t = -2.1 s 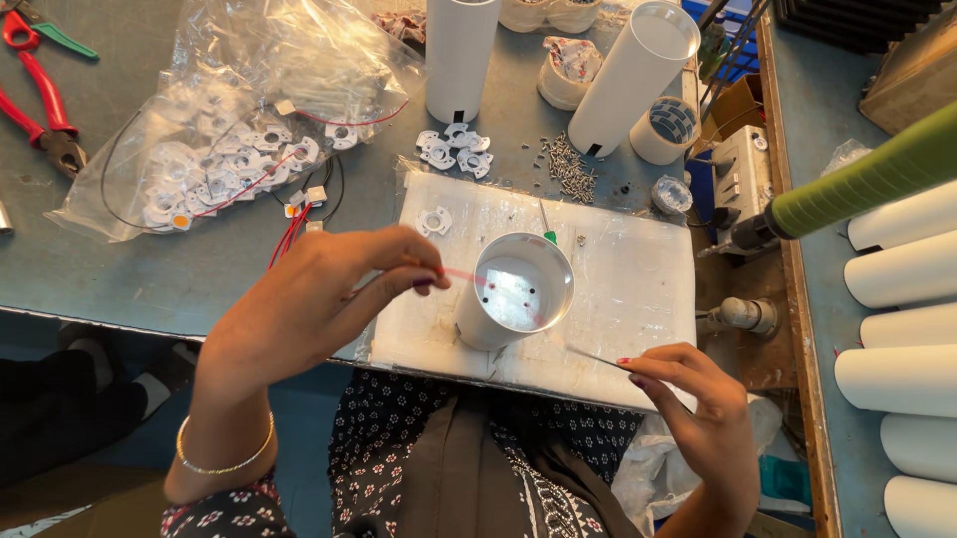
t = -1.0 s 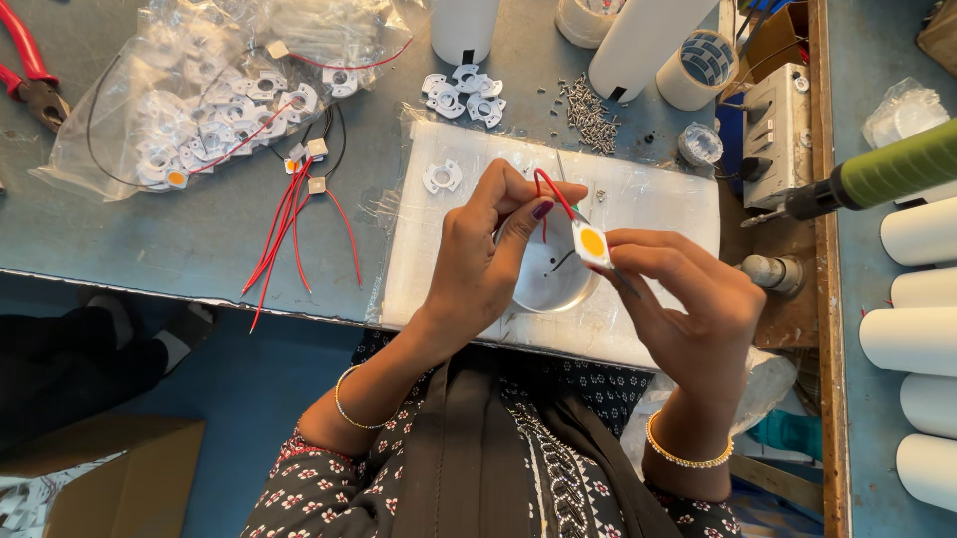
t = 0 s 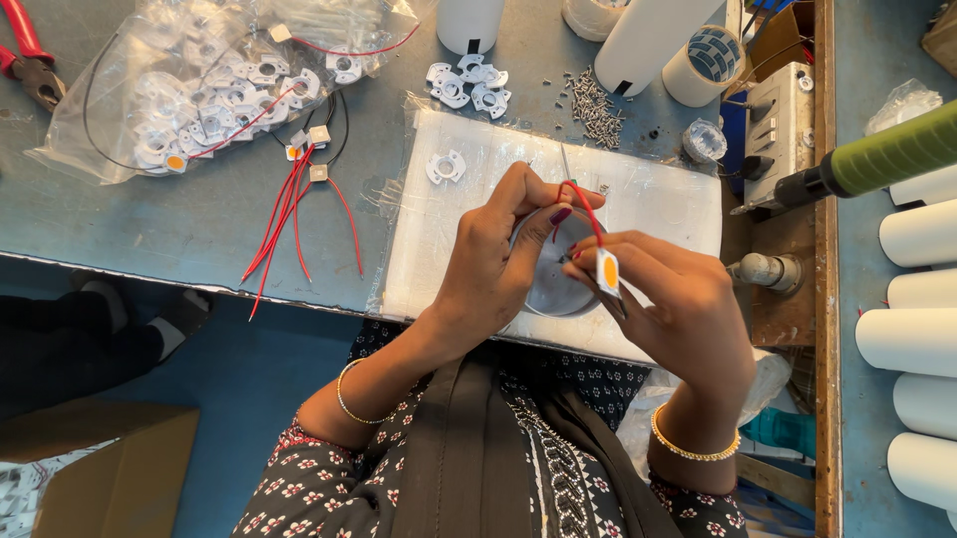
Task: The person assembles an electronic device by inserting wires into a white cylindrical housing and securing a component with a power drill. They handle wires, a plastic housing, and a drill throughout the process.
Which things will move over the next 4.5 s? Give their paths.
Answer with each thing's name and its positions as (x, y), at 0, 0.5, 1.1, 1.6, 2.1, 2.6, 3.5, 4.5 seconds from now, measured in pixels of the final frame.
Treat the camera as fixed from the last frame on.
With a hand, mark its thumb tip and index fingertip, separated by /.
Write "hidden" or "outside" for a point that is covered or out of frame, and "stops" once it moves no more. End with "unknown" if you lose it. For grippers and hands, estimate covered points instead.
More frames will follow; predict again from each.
LED chip with red and black wires: (609, 272) (629, 265) (631, 319) (634, 313) (626, 317) (599, 339) (595, 254) (538, 278)
white cylindrical housing: (556, 272) (547, 276) (539, 292) (542, 288) (537, 292) (537, 295) (544, 265) (531, 301)
left hand: (558, 207)/(554, 211) (537, 223)/(534, 222) (522, 272)/(520, 258) (522, 262)/(525, 248) (517, 265)/(516, 251) (500, 295)/(499, 281) (520, 259)/(507, 251) (489, 306)/(498, 266)
right hand: (576, 268)/(580, 249) (558, 254)/(560, 224) (567, 291)/(575, 270) (571, 284)/(575, 269) (566, 284)/(573, 271) (557, 290)/(567, 275) (566, 261)/(567, 241) (549, 288)/(548, 266)

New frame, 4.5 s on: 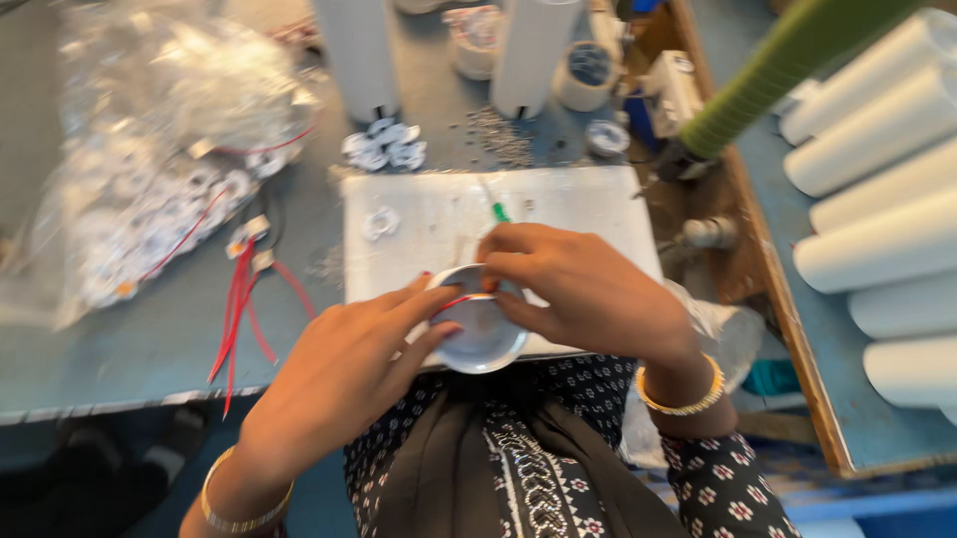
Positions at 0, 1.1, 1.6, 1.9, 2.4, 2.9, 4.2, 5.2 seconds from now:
LED chip with red and black wires: (481, 297) (470, 240) (465, 233) (464, 241) (469, 239) (471, 238) (478, 224) (486, 211)
white cylindrical housing: (478, 320) (464, 276) (467, 274) (478, 269) (480, 272) (480, 270) (480, 264) (485, 258)
left hand: (443, 336)/(444, 298) (453, 254)/(462, 230) (447, 246)/(458, 230) (444, 254)/(455, 237) (450, 253)/(460, 238) (447, 251)/(459, 237) (457, 236)/(467, 226) (470, 225)/(477, 215)
right hand: (493, 303)/(487, 284) (488, 245)/(482, 233) (469, 344)/(454, 228) (460, 329)/(491, 245) (633, 176)/(644, 153) (630, 135)/(629, 130) (632, 119)/(632, 115) (639, 124)/(634, 124)

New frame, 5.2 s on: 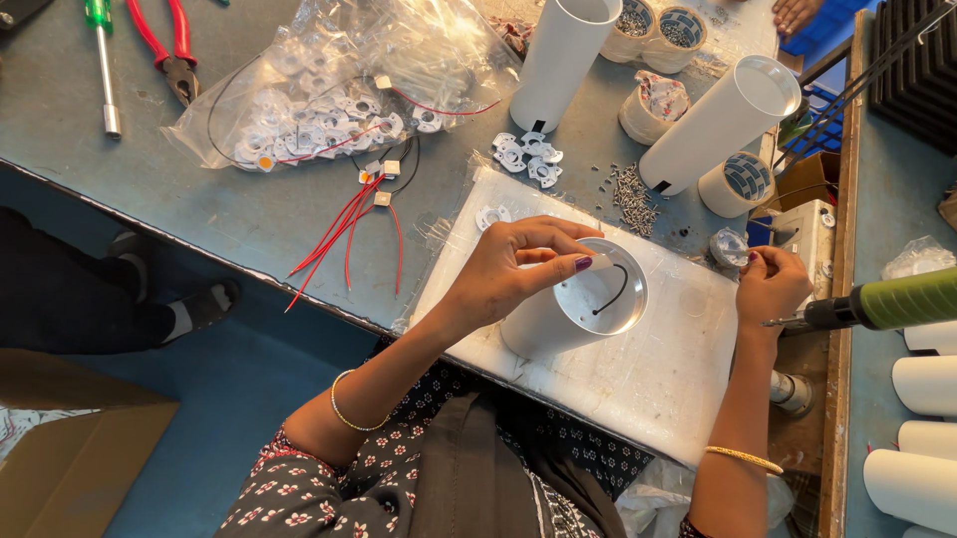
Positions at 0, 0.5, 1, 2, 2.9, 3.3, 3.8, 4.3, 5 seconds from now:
LED chip with red and black wires: (600, 260) (603, 258) (601, 257) (576, 271) (573, 271) (585, 269) stops
left hand: (579, 265)/(588, 259) (583, 261)/(592, 254) (580, 260)/(590, 252) (554, 272)/(568, 267) (552, 271)/(562, 267) (562, 271)/(572, 270) (568, 275)/(578, 271) stops
right hand: (757, 253)/(753, 250) (779, 253)/(775, 250) (778, 252)/(777, 249) (756, 256)/(756, 256) (750, 263)/(746, 261) (753, 267)/(751, 263) (760, 259)/(758, 260) (755, 261)/(751, 259) (752, 266)/(748, 262)

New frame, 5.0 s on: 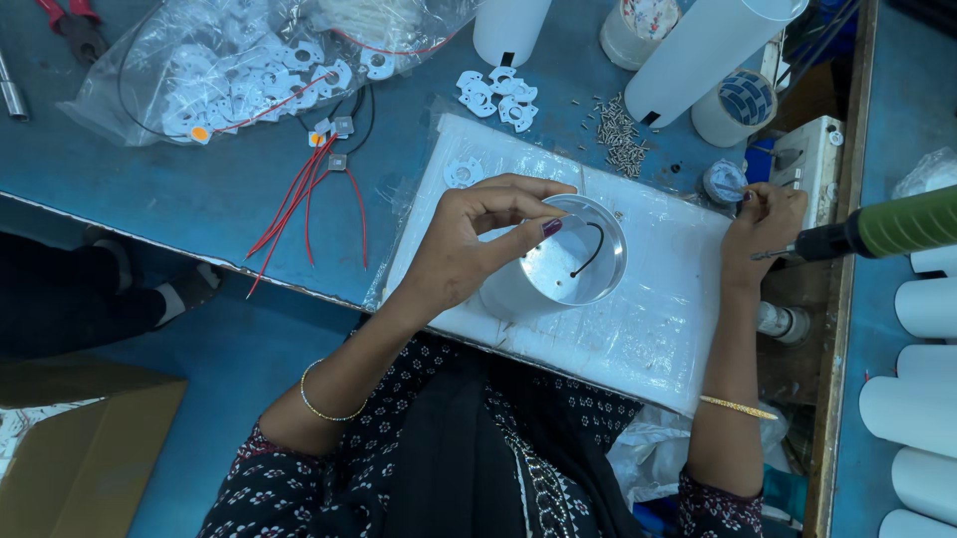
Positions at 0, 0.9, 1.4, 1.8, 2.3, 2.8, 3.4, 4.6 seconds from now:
LED chip with red and black wires: (573, 223) (558, 231) (552, 229) (556, 227) (553, 231) (558, 228) (583, 220) (591, 214)
thin paste applicator stick: (737, 190) (754, 185) (746, 184) (762, 176) (842, 271) (888, 340) (631, 221) (605, 238)
left hand: (546, 229)/(561, 219) (530, 238)/(549, 227) (528, 234)/(545, 218) (531, 229)/(544, 209) (524, 237)/(541, 224) (528, 233)/(534, 236) (554, 224)/(561, 237) (556, 208)/(574, 231)
right hand: (752, 195)/(748, 190) (773, 196)/(773, 193) (770, 194)/(765, 192) (787, 190)/(786, 188) (889, 290)/(878, 284) outside/(952, 335) (680, 221)/(669, 220) (634, 270)/(627, 264)

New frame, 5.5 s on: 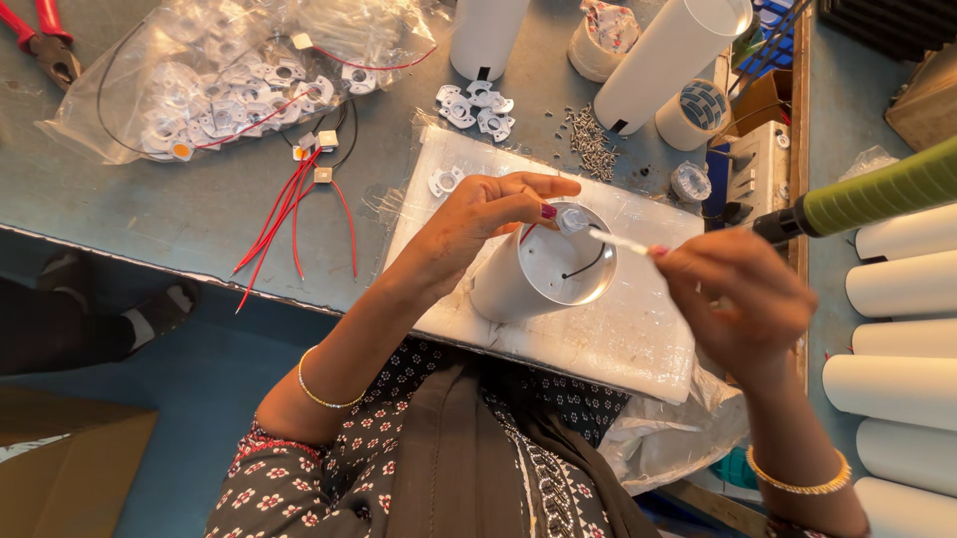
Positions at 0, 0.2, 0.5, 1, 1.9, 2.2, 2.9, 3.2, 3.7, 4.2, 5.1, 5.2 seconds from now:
LED chip with red and black wires: (571, 218) (570, 218) (558, 226) (551, 227) (554, 226) (556, 225) (554, 225) (556, 225) (556, 224) (555, 228) (565, 220) (566, 219)
thin paste applicator stick: (619, 242) (675, 202) (692, 168) (699, 185) hidden hidden (700, 180) (699, 187) (701, 174) (710, 173) (726, 171) (722, 176)
left hand: (539, 208)/(549, 230) (537, 211)/(539, 235) (529, 224)/(532, 239) (521, 227)/(527, 234) (527, 224)/(532, 231) (528, 225)/(532, 232) (527, 225)/(533, 228) (530, 223)/(533, 228) (529, 222)/(536, 228) (527, 224)/(534, 231) (538, 223)/(541, 231) (537, 222)/(540, 227)
right hand: (657, 255)/(666, 251) (693, 222)/(694, 220) (723, 182)/(722, 173) (717, 184)/(711, 183) (713, 184)/(724, 180) (730, 180)/(747, 172) (716, 179)/(712, 180) (723, 183)/(717, 181) (717, 170)/(717, 170) (699, 187)/(694, 182) (740, 189)/(734, 186) (736, 191)/(730, 189)

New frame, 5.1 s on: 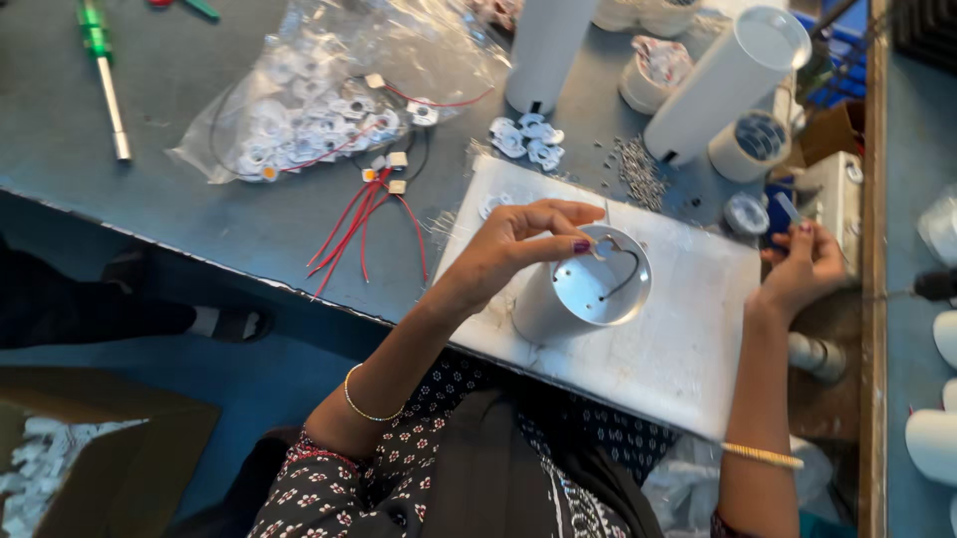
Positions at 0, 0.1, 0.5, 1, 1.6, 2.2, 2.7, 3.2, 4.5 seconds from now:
LED chip with red and black wires: (604, 247) (606, 246) (616, 242) (626, 239) (627, 234) (625, 252) (629, 262) (633, 263) (612, 260)
thin paste applicator stick: (788, 208) (784, 213) (794, 217) (792, 214) (791, 211) (710, 262) (677, 297) (668, 282) (751, 201)
left hand: (577, 249)/(580, 257) (576, 248)/(579, 253) (586, 245)/(591, 252) (594, 242)/(606, 245) (597, 237)/(606, 242) (596, 251)/(604, 259) (597, 259)/(608, 280) (605, 262)/(612, 282) (577, 264)/(586, 266)
right hand: (804, 227)/(798, 223) (800, 229)/(793, 226) (811, 232)/(805, 233) (806, 230)/(798, 227) (810, 226)/(804, 226) (731, 288)/(725, 278) (705, 319)/(714, 317) (692, 309)/(695, 311) (767, 225)/(770, 216)

